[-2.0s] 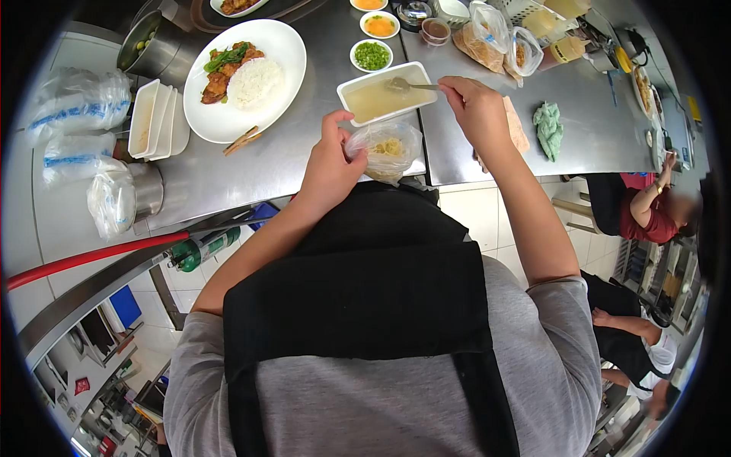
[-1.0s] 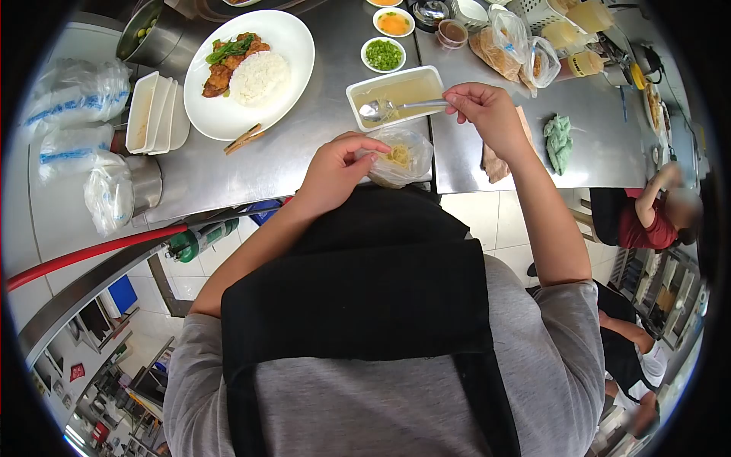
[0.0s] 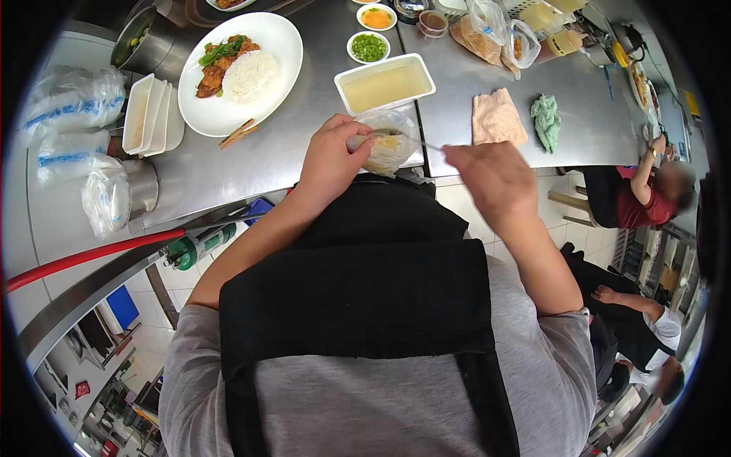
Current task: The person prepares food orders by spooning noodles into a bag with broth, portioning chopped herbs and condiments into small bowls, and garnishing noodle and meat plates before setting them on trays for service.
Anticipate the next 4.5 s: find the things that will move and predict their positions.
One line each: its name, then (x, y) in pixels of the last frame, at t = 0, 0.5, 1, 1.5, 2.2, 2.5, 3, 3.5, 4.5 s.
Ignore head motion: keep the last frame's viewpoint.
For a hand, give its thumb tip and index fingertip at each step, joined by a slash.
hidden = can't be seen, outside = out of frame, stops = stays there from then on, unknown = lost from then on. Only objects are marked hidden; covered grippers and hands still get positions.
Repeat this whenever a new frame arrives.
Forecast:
metal spoon: (409, 138) (412, 82) (386, 96) (411, 79) (385, 95) (390, 99) (402, 97) (409, 146) (547, 149)
clear plastic bag of yellow strips: (385, 143) (387, 140) (387, 139) (386, 138) (383, 139) (383, 139) (383, 139) (386, 142) (427, 132)
left hand: (370, 144)/(372, 133) (370, 153)/(373, 148) (360, 151)/(373, 144) (360, 149)/(368, 138) (347, 112)/(344, 99) (345, 111)/(342, 99) (356, 100)/(357, 94) (361, 146)/(354, 140) (423, 134)/(414, 132)
right hand: (464, 171)/(451, 150) (443, 90)/(437, 79) (427, 91)/(424, 88) (455, 80)/(451, 78) (419, 103)/(418, 98) (428, 105)/(427, 101) (450, 102)/(443, 101) (447, 167)/(442, 155) (576, 183)/(572, 175)

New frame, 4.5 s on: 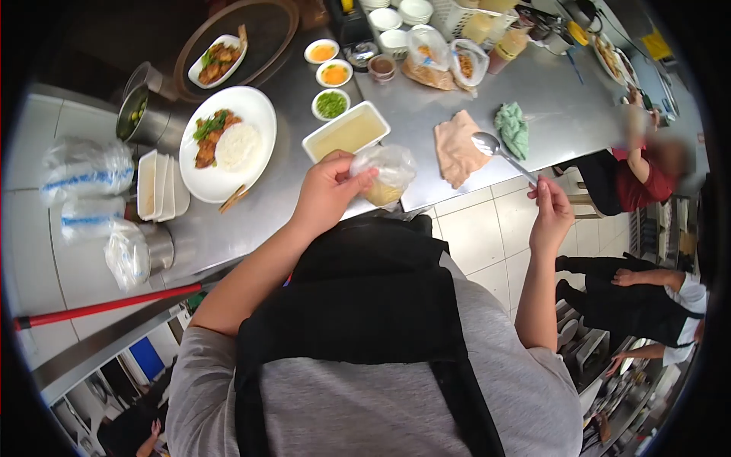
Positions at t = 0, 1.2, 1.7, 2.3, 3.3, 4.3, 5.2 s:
clear plastic bag of yellow strips: (385, 174) (436, 92) stops
white rectangular tub for pale liquid: (346, 133) (345, 136) (348, 147) (308, 354) (308, 384) (312, 397) (300, 318)
left hand: (376, 178)/(370, 177) (355, 164)/(345, 140) (354, 170)/(321, 125) (324, 360)/(299, 373) (307, 385)/(309, 392) (317, 401)/(310, 393) (315, 332)/(276, 324)
right hand: (541, 183)/(537, 176) (574, 30)/(582, 29) (473, 151)/(471, 137) (396, 192)/(380, 183) (233, 207)/(217, 193) (238, 217)/(220, 202) (246, 293)/(244, 278)

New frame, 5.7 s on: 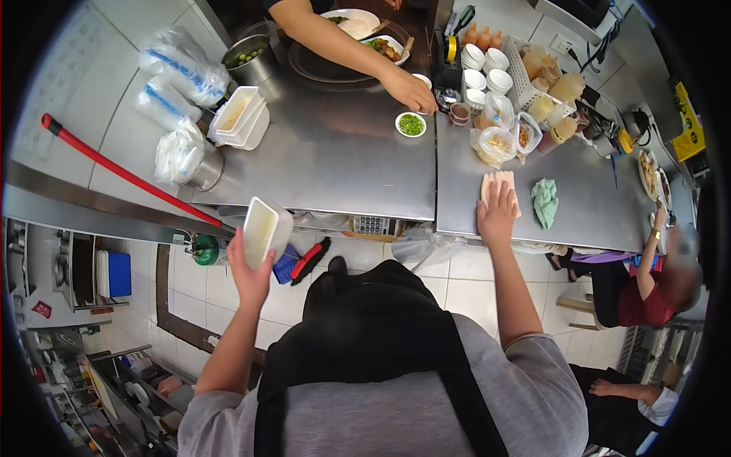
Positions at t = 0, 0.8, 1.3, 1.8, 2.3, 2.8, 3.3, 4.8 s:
white rectangular tub for pale liquid: (266, 232) (238, 95) (232, 99) stops
white rectangular tub for minced garlic: hidden hidden hidden hidden (607, 112) (621, 107) (620, 164) (371, 173)
white rectangular tub of green herbs: hidden hidden hidden hidden hidden (630, 107) (618, 144) (379, 150)
peach cloth: (499, 192) (444, 170) (468, 185) (499, 196) (506, 192) (506, 192) (506, 192) (490, 182)
left hand: (270, 253)/(238, 227) (239, 108)/(216, 98) (358, 142)/(357, 109) (499, 204)/(498, 201) (506, 209)/(514, 193) (510, 206)/(519, 190) (510, 206)/(526, 194) (330, 169)/(326, 145)
right hand: (479, 205)/(495, 183) (443, 184)/(448, 172) (490, 186)/(503, 172) (617, 131)/(616, 130) (612, 121)/(616, 123) (631, 113)/(634, 111) (629, 163)/(628, 158) (477, 195)/(483, 180)

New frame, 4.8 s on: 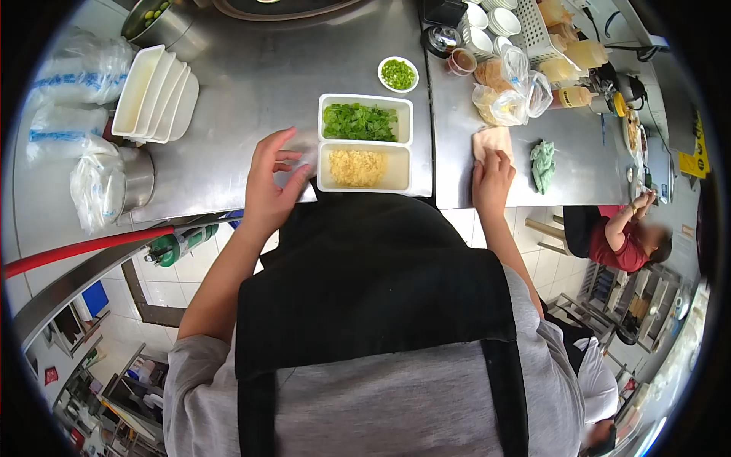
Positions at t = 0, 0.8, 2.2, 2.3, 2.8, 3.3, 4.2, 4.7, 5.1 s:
white rectangular tub for minced garlic: (364, 167) (362, 183) (384, 187) (386, 191) (368, 202) (361, 201) (369, 176) (406, 189) (409, 189)
small white bowl: hidden (535, 111) (419, 153) stops
metal spoon: hidden hidden hidden hidden hidden hidden (500, 170) (392, 189) (398, 183)
peach cloth: (492, 146) (472, 148) stops
left hand: (304, 166)/(293, 133) (343, 211)/(323, 207) (363, 225)/(330, 175) (369, 227)/(331, 182) (368, 238)/(323, 211) (362, 234)/(316, 206) (364, 204)/(329, 165) (391, 218)/(374, 172) (386, 214)/(379, 173)
right hand: (479, 163)/(488, 148) (532, 97)/(533, 95) (583, 111)/(584, 108) (609, 109)/(611, 104) (611, 105)/(612, 107) (623, 126)/(620, 124) (512, 203)/(507, 201) (424, 200)/(431, 202) (430, 193)/(437, 196)

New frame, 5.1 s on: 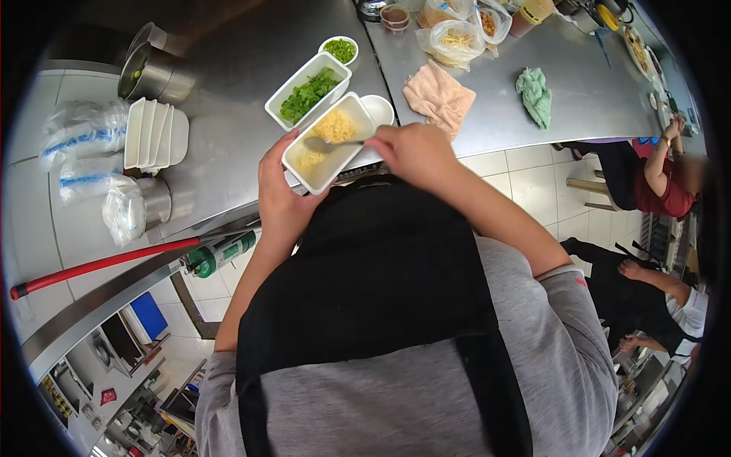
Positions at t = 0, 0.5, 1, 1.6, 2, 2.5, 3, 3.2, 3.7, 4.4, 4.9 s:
white rectangular tub for minced garlic: (329, 143) (338, 131) (359, 119) (358, 115) (363, 115) (364, 114) (362, 108) (362, 102) (355, 106) (332, 115) (252, 160)
metal spoon: (336, 144) (347, 136) (376, 106) (374, 117) (385, 114) (382, 104) (388, 107) (385, 104) (393, 111) stops
left hand: (330, 176)/(295, 137) (337, 164)/(315, 110) (350, 153)/(367, 93) (355, 151)/(395, 92) (349, 151)/(383, 90) (349, 151)/(383, 91) (345, 154)/(385, 94) (344, 151)/(386, 92) (337, 154)/(375, 94) (322, 161)/(331, 108) (261, 184)/(228, 181)
right hand: (369, 144)/(387, 148) (382, 131)/(396, 138) (396, 108)/(402, 127) (386, 115)/(391, 129) (409, 113)/(414, 126) (405, 109)/(409, 117) (413, 108)/(415, 126) (412, 104)/(414, 124) (418, 113)/(419, 131) (430, 117)/(435, 129) (429, 113)/(431, 118)

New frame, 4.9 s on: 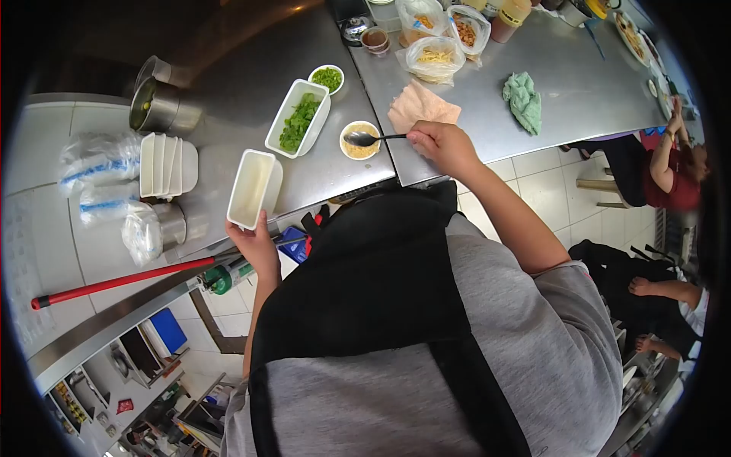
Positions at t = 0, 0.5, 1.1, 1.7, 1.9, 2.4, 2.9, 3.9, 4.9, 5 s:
white rectangular tub for minced garlic: (255, 189) (252, 194) (252, 194) (252, 194) (252, 194) (252, 194) (252, 194) (252, 194) (145, 157) (144, 156)
small white bowl: (360, 141) (360, 141) (360, 141) (359, 141) (360, 141) (349, 159) (351, 119) (337, 78) stops
metal spoon: (376, 138) (394, 142) (366, 126) (558, 56) (591, 52) hidden hidden hidden hidden hidden
peach cloth: (423, 110) (423, 110) (423, 110) (423, 110) (423, 110) (423, 110) (423, 110) (423, 110) (390, 123) (352, 159)
left hand: (262, 211)/(233, 208) (335, 212)/(341, 197) (356, 178)/(361, 168) (381, 165)/(338, 118) (386, 154)/(343, 109) (371, 164)/(327, 132) (374, 126)/(341, 96) (376, 123)/(349, 78) (151, 167)/(128, 169) (151, 167)/(125, 167)
right hand: (409, 135)/(415, 138) (417, 125)/(416, 121) (401, 118)/(401, 114) (511, 94)/(503, 92) (601, 74)/(596, 71) (590, 5)/outside (573, 26)/(584, 15) (501, 101)/(500, 82) (392, 146)/(385, 111) (363, 179)/(343, 152)

